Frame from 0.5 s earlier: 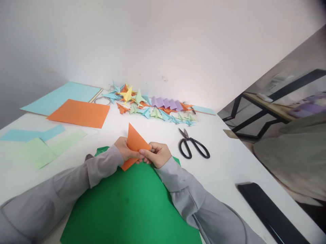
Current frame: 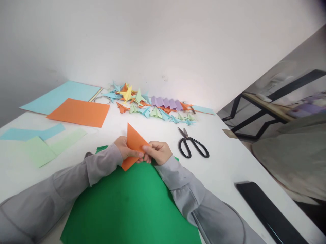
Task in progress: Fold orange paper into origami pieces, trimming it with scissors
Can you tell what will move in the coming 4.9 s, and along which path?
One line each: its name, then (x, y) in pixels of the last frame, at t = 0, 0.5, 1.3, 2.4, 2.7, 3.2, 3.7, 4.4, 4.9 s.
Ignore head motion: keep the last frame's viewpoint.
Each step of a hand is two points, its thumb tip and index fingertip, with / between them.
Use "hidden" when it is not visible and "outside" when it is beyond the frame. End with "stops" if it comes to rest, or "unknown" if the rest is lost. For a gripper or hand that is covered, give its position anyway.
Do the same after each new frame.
folded orange origami paper: (134, 144) (133, 145) (133, 147) (139, 142) (139, 141) (145, 143) (139, 144) (139, 140) (139, 141)
left hand: (146, 156)/(143, 153) (147, 154)/(142, 151) (146, 150)/(142, 150) (144, 144)/(148, 146) (143, 139)/(147, 144) (145, 144)/(145, 143) (142, 138)/(140, 139) (143, 144)/(140, 138) (142, 137)/(143, 132)
right hand: (142, 145)/(146, 155) (140, 152)/(141, 155) (140, 153)/(140, 153) (146, 144)/(149, 142) (148, 143)/(155, 135) (147, 146)/(152, 135) (148, 145)/(151, 137) (152, 142)/(149, 138) (147, 146)/(147, 147)

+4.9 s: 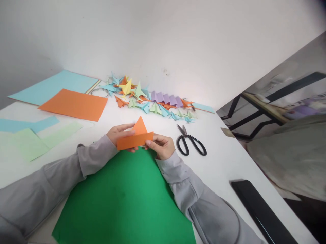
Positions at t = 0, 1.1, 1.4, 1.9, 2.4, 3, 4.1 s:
folded orange origami paper: (137, 136) (140, 130) (140, 131) (140, 129) (142, 130) (142, 130) (141, 127)
left hand: (140, 132)/(141, 127) (143, 139)/(139, 137) (141, 139)/(135, 135) (138, 131)/(130, 130) (142, 135)/(136, 132) (145, 139)/(138, 136) (144, 137)/(138, 135)
right hand: (145, 142)/(145, 143) (143, 137)/(147, 137) (143, 136)/(150, 137) (144, 135)/(147, 135) (142, 137)/(145, 138) (139, 139)/(140, 141) (144, 135)/(148, 144)

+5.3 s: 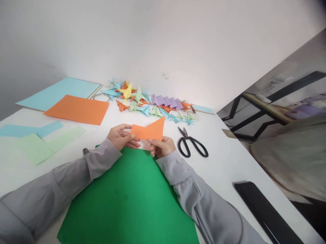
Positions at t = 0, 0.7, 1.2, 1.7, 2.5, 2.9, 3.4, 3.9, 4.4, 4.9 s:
folded orange origami paper: (150, 131) (146, 133) (144, 135) (143, 131) (146, 128) (146, 128) (141, 130) (144, 131) (147, 131) (146, 128)
left hand: (140, 136)/(134, 129) (144, 142)/(136, 128) (144, 145)/(138, 131) (142, 141)/(136, 128) (136, 132)/(134, 128) (133, 129)/(132, 125) (145, 138)/(141, 136) (147, 143)/(142, 140) (141, 138)/(137, 135) (132, 131)/(129, 121)
right hand: (147, 139)/(151, 145) (144, 142)/(145, 146) (142, 145)/(144, 143) (148, 137)/(158, 144) (151, 132)/(156, 142) (153, 131)/(154, 140) (147, 136)/(149, 142) (143, 140)/(143, 145) (144, 139)/(147, 143) (151, 133)/(152, 142)

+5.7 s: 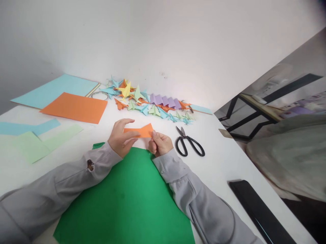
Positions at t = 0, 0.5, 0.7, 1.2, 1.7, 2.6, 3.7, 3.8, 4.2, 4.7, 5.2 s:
folded orange origami paper: (142, 131) (141, 149) (142, 151) (142, 148) (143, 144) (143, 139) (147, 133) (145, 133) (140, 136) (145, 132) (141, 138)
left hand: (136, 139)/(139, 134) (137, 137)/(137, 139) (139, 141)/(139, 142) (136, 140)/(135, 145) (133, 133)/(130, 135) (132, 124)/(129, 130) (144, 143)/(139, 145) (143, 143)/(139, 145) (138, 147)/(140, 146) (143, 144)/(139, 145) (143, 151)/(143, 142)
right hand: (153, 130)/(152, 141) (148, 136)/(146, 135) (138, 140)/(140, 142) (144, 135)/(148, 140) (150, 131)/(153, 138) (154, 128)/(157, 137) (139, 139)/(142, 144) (142, 136)/(146, 144) (155, 127)/(156, 137) (161, 123)/(157, 134) (137, 144)/(137, 148)

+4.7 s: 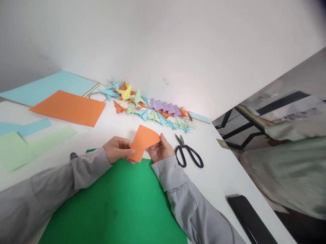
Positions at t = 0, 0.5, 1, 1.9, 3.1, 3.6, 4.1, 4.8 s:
folded orange origami paper: (143, 140) (139, 146) (141, 147) (143, 146) (145, 143) (145, 140) (136, 137) (141, 136)
left hand: (141, 154)/(137, 154) (140, 162)/(141, 151) (142, 159)/(143, 153) (143, 158)/(142, 156) (142, 154)/(139, 156) (142, 150)/(137, 157) (131, 145)/(128, 148) (134, 135)/(121, 145)
right hand: (161, 131)/(156, 143) (134, 152)/(133, 156) (137, 148)/(139, 162) (138, 148)/(137, 156) (140, 146)/(137, 156) (145, 140)/(142, 155) (155, 134)/(149, 149) (167, 132)/(153, 149)

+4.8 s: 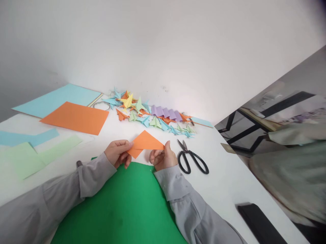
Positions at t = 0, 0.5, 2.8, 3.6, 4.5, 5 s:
folded orange origami paper: (144, 143) (143, 145) (138, 160) (136, 165) (132, 164) (135, 158)
left hand: (137, 142)/(125, 152) (138, 145)/(125, 155) (140, 150)/(136, 155) (142, 171)/(137, 165) (139, 151)/(135, 151) (128, 133)/(126, 135)
right hand: (169, 139)/(156, 155) (164, 139)/(153, 155) (137, 164)/(145, 173) (132, 174)/(146, 178) (135, 172)/(149, 175) (136, 166)/(147, 171)

